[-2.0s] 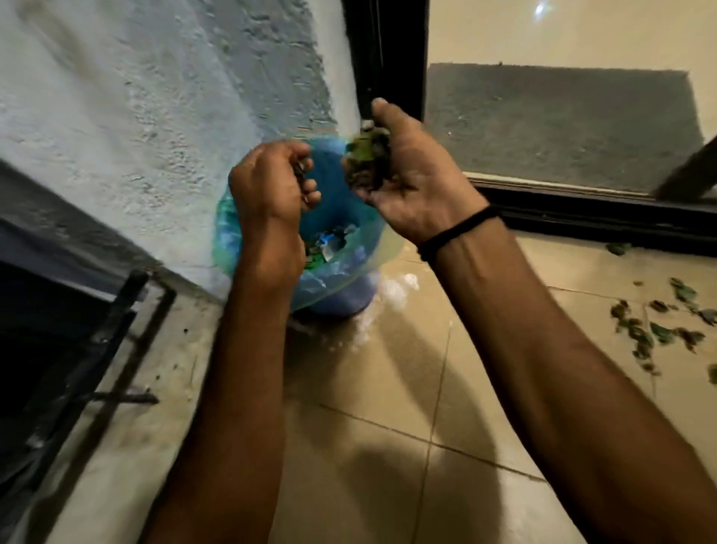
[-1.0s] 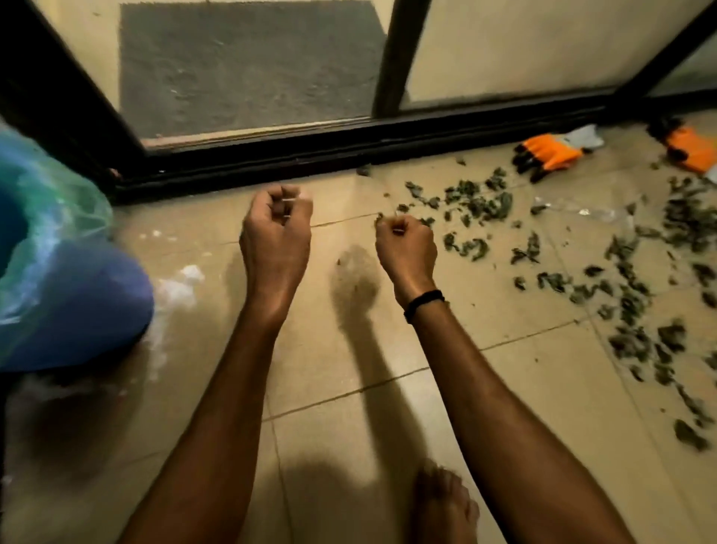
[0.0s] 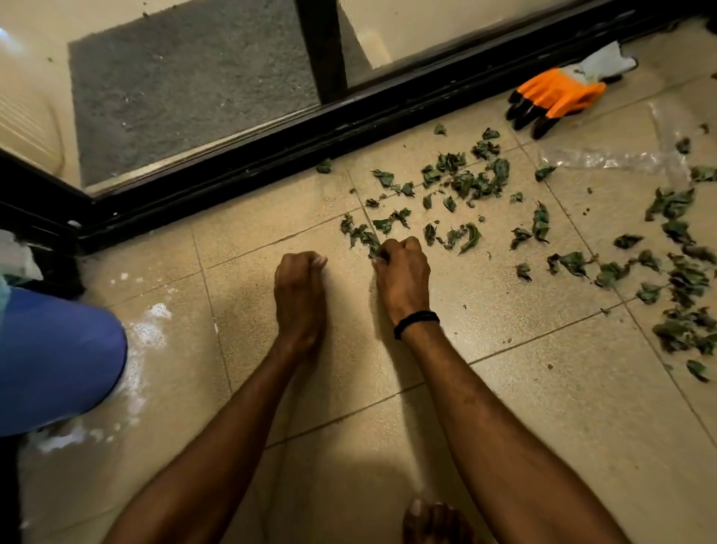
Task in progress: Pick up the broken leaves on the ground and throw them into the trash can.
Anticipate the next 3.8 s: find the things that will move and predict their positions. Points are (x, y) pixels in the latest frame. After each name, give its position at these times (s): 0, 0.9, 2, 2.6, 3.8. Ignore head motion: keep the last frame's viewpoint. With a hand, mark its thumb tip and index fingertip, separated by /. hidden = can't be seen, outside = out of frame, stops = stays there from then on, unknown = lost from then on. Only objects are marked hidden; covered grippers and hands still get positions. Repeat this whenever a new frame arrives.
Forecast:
bunch of broken green leaves: (370, 241) (373, 239) (383, 225) (426, 190) (403, 214)
bunch of broken green leaves: (385, 179) (385, 179) (385, 179) (388, 181) (376, 218)
left hand: (317, 263)/(319, 262) (330, 231)/(333, 231) (312, 179)/(327, 181) (396, 182)/(382, 157) (372, 201)/(365, 206)
right hand: (383, 257)/(384, 249) (374, 247)/(370, 245) (381, 213)/(379, 209) (430, 189)/(433, 178) (399, 213)/(398, 211)

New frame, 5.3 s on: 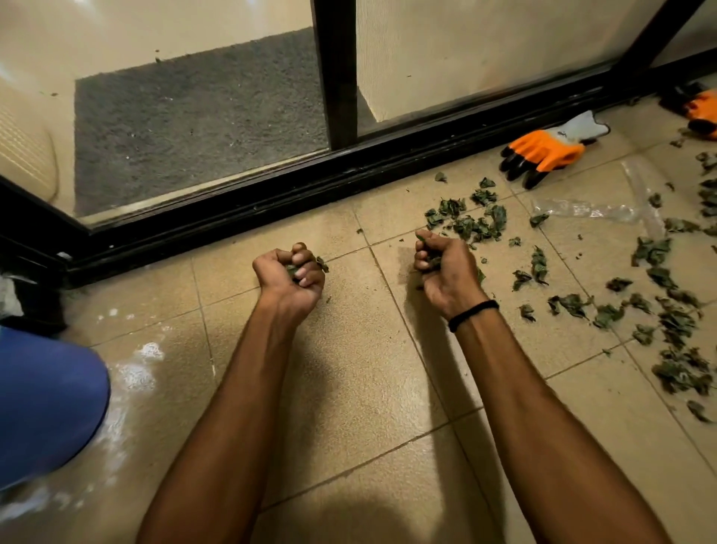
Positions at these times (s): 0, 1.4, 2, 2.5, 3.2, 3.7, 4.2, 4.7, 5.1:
bunch of broken green leaves: (432, 258) outside hidden hidden hidden hidden hidden hidden hidden
bunch of broken green leaves: (303, 268) outside hidden hidden hidden hidden hidden hidden hidden
bunch of broken green leaves: (470, 278) (470, 278) (470, 278) (470, 278) (470, 278) (470, 278) (478, 285) (485, 275) (526, 294)
bunch of broken green leaves: hidden hidden hidden (438, 219) (438, 219) (438, 219) (438, 219) (438, 219) (414, 258)
left hand: (297, 260)/(298, 253) outside outside (287, 282)/(280, 271) (316, 298)/(316, 292) (319, 277)/(319, 272) (462, 271)/(438, 238) (450, 266)/(450, 265) (412, 250)/(424, 243)
right hand: (425, 246)/(418, 235) outside outside (361, 257)/(360, 255) (331, 298)/(331, 294) (411, 280)/(408, 276) (486, 289)/(481, 282) (484, 281)/(485, 275) (525, 298)/(529, 295)

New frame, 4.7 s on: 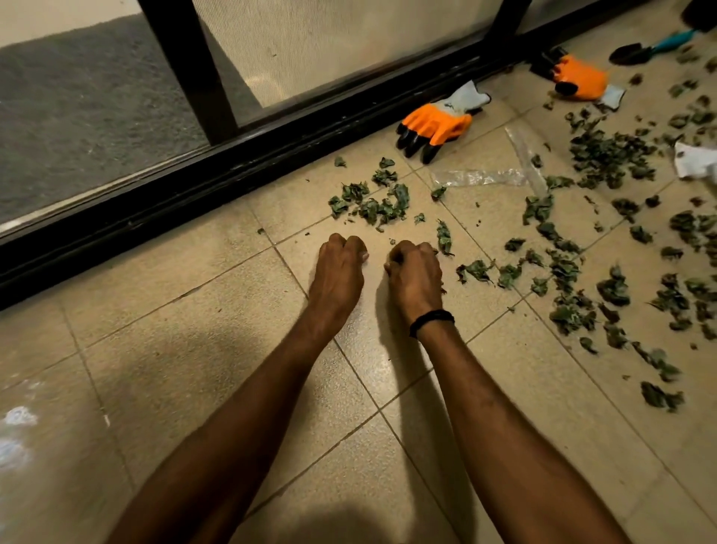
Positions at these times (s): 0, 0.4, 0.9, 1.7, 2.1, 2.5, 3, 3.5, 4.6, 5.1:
bunch of broken green leaves: (395, 256) (437, 268) (425, 247) (433, 227) (403, 214) (415, 232) (418, 213) (421, 195) (409, 218) (404, 234)
bunch of broken green leaves: (341, 205) (318, 251) hidden hidden (346, 206) (343, 210) hidden hidden (359, 164) (277, 210)
left hand: (359, 253)/(360, 251) (312, 245)/(322, 235) (369, 253)/(337, 250) (370, 209)/(343, 194) (345, 204)/(345, 199) (334, 196)/(343, 207) (356, 174)/(358, 178) (352, 162)/(339, 153) (358, 166)/(367, 165) (260, 178)/(286, 196)
right hand: (394, 263)/(396, 256) (435, 273)/(439, 269) (432, 257)/(424, 247) (423, 225)/(430, 223) (403, 218)/(407, 212) (428, 220)/(419, 216) (431, 195)/(438, 192) (426, 186)/(421, 188) (396, 216)/(403, 218) (403, 212)/(397, 217)

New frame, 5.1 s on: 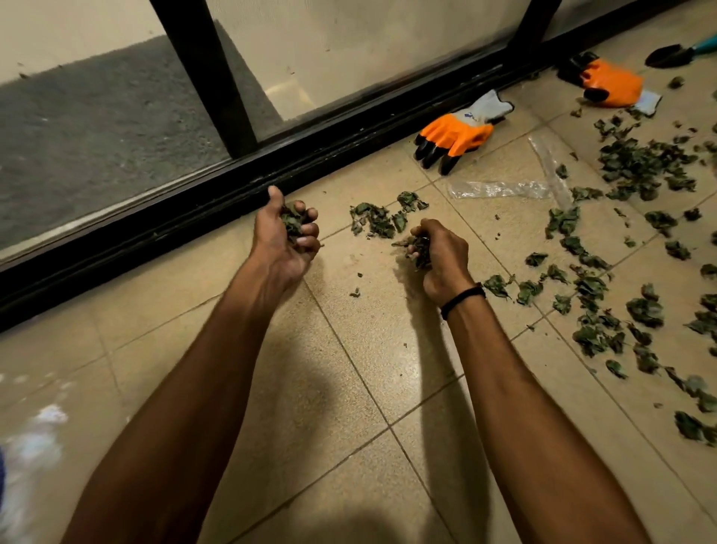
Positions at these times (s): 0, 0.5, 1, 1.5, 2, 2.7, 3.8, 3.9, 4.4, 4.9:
bunch of broken green leaves: (419, 248) (408, 244) (403, 249) (160, 276) outside hidden hidden hidden hidden hidden
bunch of broken green leaves: (294, 222) (229, 223) (135, 224) outside outside hidden hidden hidden hidden hidden
bunch of broken green leaves: (409, 203) (409, 203) (409, 203) (409, 203) (409, 203) (409, 203) (428, 198) (429, 205) (410, 229) (431, 239)
bunch of broken green leaves: (371, 219) (371, 219) (371, 219) (371, 219) (371, 219) (371, 219) (361, 208) (354, 204) (347, 202) (383, 206)
left hand: (277, 192)/(301, 210) (281, 232)/(266, 238) (272, 238)/(269, 240) outside/(35, 236) outside outside (365, 210)/(365, 206) (360, 205)/(360, 205) (339, 196)/(354, 196) (382, 203)/(378, 205)
right hand: (418, 226)/(412, 231) (404, 238)/(420, 241) (396, 245)/(402, 258) (117, 233)/(124, 248) unknown

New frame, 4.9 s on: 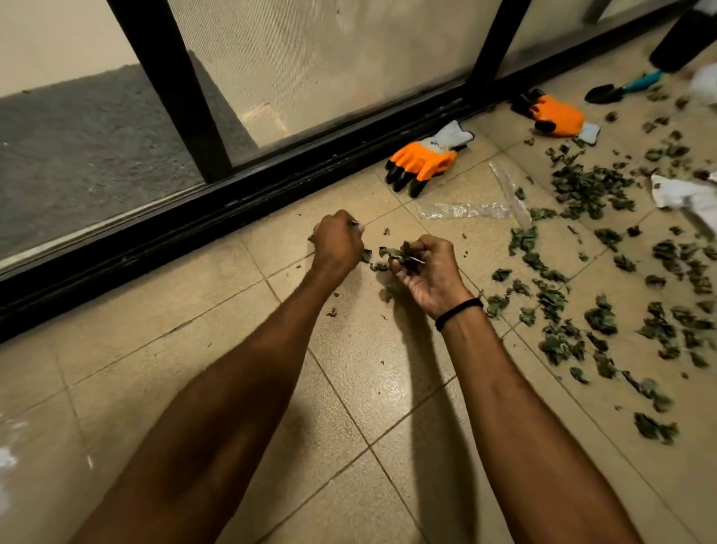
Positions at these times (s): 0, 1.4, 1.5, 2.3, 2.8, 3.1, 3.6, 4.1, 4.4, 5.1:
bunch of broken green leaves: (403, 258) (357, 286) (363, 280) (403, 232) (383, 263) (379, 250) (374, 231) (386, 244) (386, 255) (387, 242)
left hand: (356, 224)/(352, 226) (306, 226)/(315, 229) (333, 226)/(326, 230) (305, 229)/(315, 229) (338, 239)/(332, 240) (321, 228)/(322, 233) (331, 243)/(324, 240) (300, 218)/(307, 222) (331, 227)/(330, 231) (299, 219)/(302, 222)
right hand: (409, 251)/(408, 248) (361, 280)/(361, 286) (373, 272)/(369, 274) (400, 230)/(399, 223) (378, 257)/(374, 260) (363, 270)/(361, 273) (380, 230)/(372, 229) (380, 234)/(384, 225) (377, 248)/(375, 235) (373, 240)/(380, 236)

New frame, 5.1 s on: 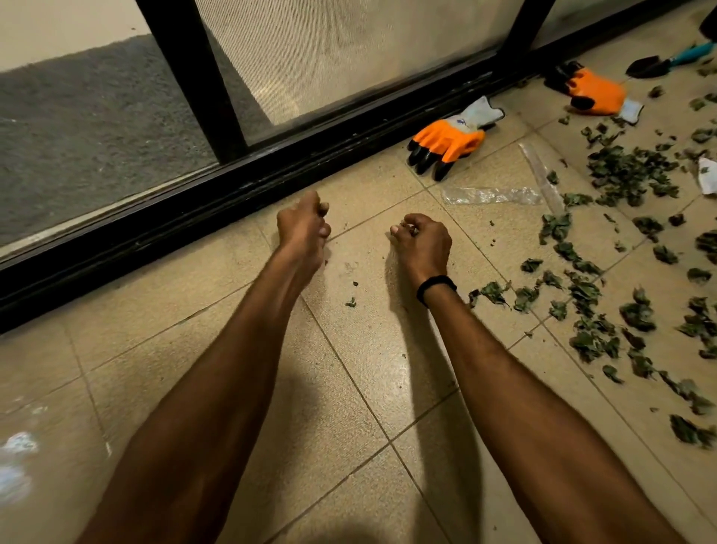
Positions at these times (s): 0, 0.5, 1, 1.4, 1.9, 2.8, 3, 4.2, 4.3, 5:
bunch of broken green leaves: (410, 229) (413, 229) (378, 275) (394, 266) (403, 228) (355, 305) hidden hidden hidden hidden
bunch of broken green leaves: hidden (288, 237) (281, 243) (276, 249) (269, 255) hidden hidden hidden hidden hidden
left hand: (317, 204)/(320, 206) (285, 203)/(286, 226) (313, 251)/(312, 246) (324, 258)/(320, 261) (275, 250)/(269, 243) (287, 236)/(290, 245) (270, 248)/(275, 257) unknown
right hand: (395, 226)/(402, 222) (403, 221)/(397, 226) (356, 273)/(356, 276) (384, 256)/(380, 260) (410, 236)/(401, 235) (356, 302)/(355, 308) (359, 296)/(354, 302) unknown

